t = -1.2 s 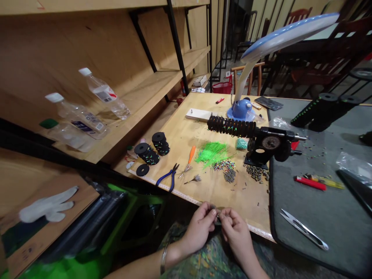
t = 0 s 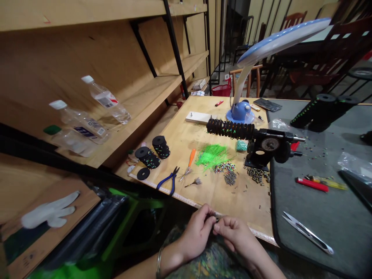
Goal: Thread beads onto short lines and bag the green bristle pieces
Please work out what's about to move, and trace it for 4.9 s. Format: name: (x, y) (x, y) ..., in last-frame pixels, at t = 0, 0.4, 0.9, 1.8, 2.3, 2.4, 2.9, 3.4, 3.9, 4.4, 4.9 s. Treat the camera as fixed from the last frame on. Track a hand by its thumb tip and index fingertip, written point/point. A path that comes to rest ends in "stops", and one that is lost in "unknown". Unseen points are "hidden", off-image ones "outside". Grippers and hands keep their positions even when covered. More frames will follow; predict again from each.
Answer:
small bundle of dark beads on thin wires: (213, 217) (213, 218) (212, 218) (213, 217) (212, 218) (212, 218) (214, 219) (213, 219) (207, 212) (197, 202) (205, 208)
left hand: (214, 218)/(212, 223) (213, 220)/(213, 224) (213, 220)/(213, 224) (213, 221)/(214, 226) (217, 223)/(214, 226) (219, 224)/(214, 226) (222, 225)/(217, 225) (222, 223)/(219, 226) (213, 211)/(214, 212) (204, 199)/(206, 201) (223, 213)/(218, 217)
right hand: (213, 222)/(216, 234) (210, 226)/(214, 236) (211, 225)/(213, 236) (216, 218)/(220, 225) (223, 213)/(225, 223) (224, 213)/(225, 223) (226, 213)/(226, 224) (224, 213)/(224, 224) (214, 226)/(221, 233) (223, 217)/(225, 226) (222, 220)/(223, 227)

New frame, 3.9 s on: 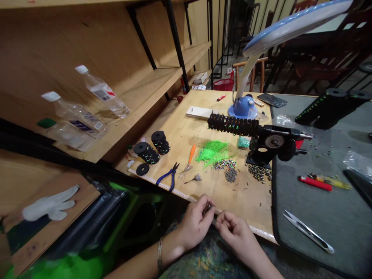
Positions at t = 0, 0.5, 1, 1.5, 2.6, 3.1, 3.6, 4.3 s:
small bundle of dark beads on thin wires: (207, 208) (196, 198) (205, 205) (216, 212) (258, 203) (249, 197) (207, 205) (201, 204)
left hand: (213, 208)/(213, 209) (204, 196)/(205, 198) (223, 210)/(217, 214) (226, 212)/(226, 217) (259, 206)/(257, 204) (251, 202)/(254, 204) (224, 206)/(215, 205) (216, 203)/(210, 204)
right hand: (214, 222)/(220, 229) (223, 214)/(225, 223) (222, 217)/(223, 224) (228, 217)/(222, 209) (261, 225)/(252, 226) (266, 226)/(256, 230) (221, 212)/(216, 223) (213, 212)/(216, 218)

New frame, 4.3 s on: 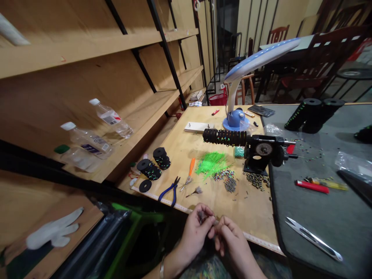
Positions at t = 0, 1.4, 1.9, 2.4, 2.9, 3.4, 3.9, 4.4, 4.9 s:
small bundle of dark beads on thin wires: (203, 217) (203, 220) (202, 219) (203, 219) (204, 221) (207, 223) (203, 215) (200, 210) (178, 228)
left hand: (216, 214)/(211, 217) (216, 217)/(212, 219) (215, 215)/(211, 218) (215, 215)/(211, 218) (215, 216)/(213, 219) (211, 221)/(214, 223) (214, 218)/(213, 214) (208, 206)/(206, 215) (192, 231)/(185, 239)
right hand: (215, 225)/(218, 231) (216, 225)/(218, 232) (216, 226)/(217, 231) (217, 226)/(218, 230) (217, 225)/(216, 233) (217, 219)/(218, 230) (217, 219)/(220, 229) (213, 221)/(215, 230) (216, 202)/(213, 204)

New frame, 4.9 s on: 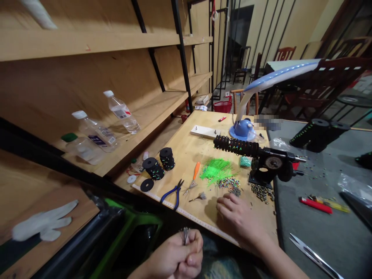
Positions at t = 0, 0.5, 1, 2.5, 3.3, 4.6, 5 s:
small bundle of dark beads on thin wires: (186, 235) (186, 235) (209, 240) (212, 232) (214, 232) (211, 228) (208, 228)
left hand: (202, 240)/(191, 247) (204, 242)/(194, 250) (218, 237)/(216, 250) (227, 229)/(217, 232) (228, 231)/(219, 236) (220, 227)/(212, 233) (217, 227)/(210, 233)
right hand: (221, 210)/(217, 212) (221, 201)/(216, 199) (223, 244)/(213, 220) (226, 231)/(222, 236) (223, 229)/(221, 234) (232, 240)/(228, 230) (233, 238)/(230, 235)

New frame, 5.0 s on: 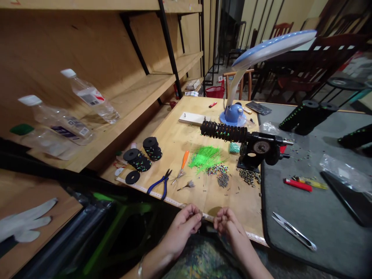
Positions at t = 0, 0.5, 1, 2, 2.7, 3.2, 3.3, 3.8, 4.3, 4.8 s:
small bundle of dark beads on thin wires: (195, 214) (209, 205) (216, 204) (203, 221) (201, 228) (202, 228) (202, 226) stops
left hand: (203, 213)/(198, 219) (215, 209)/(210, 209) (218, 203)/(214, 202) (211, 220)/(204, 223) (205, 230)/(201, 229) (208, 230)/(202, 230) (209, 229)/(203, 230) (212, 229)/(204, 230) (211, 233)/(205, 231) (210, 230)/(205, 230)

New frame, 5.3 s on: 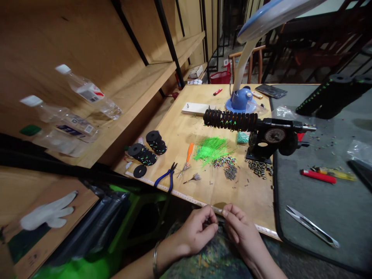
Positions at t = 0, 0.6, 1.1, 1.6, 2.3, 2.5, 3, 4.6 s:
small bundle of dark beads on thin wires: (209, 221) (210, 216) (210, 211) (208, 208) (199, 196) (202, 202) (210, 202) (206, 187)
left hand: (217, 228)/(214, 228) (227, 229)/(217, 215) (220, 217)/(215, 219) (218, 211)/(216, 211) (207, 196)/(209, 197) (214, 203)/(214, 202) (222, 204)/(219, 209) (207, 188)/(206, 181)
right hand: (223, 208)/(223, 214) (226, 208)/(227, 215) (226, 207)/(226, 215) (217, 215)/(218, 222) (224, 209)/(224, 219) (225, 210)/(225, 219) (238, 207)/(234, 194) unknown

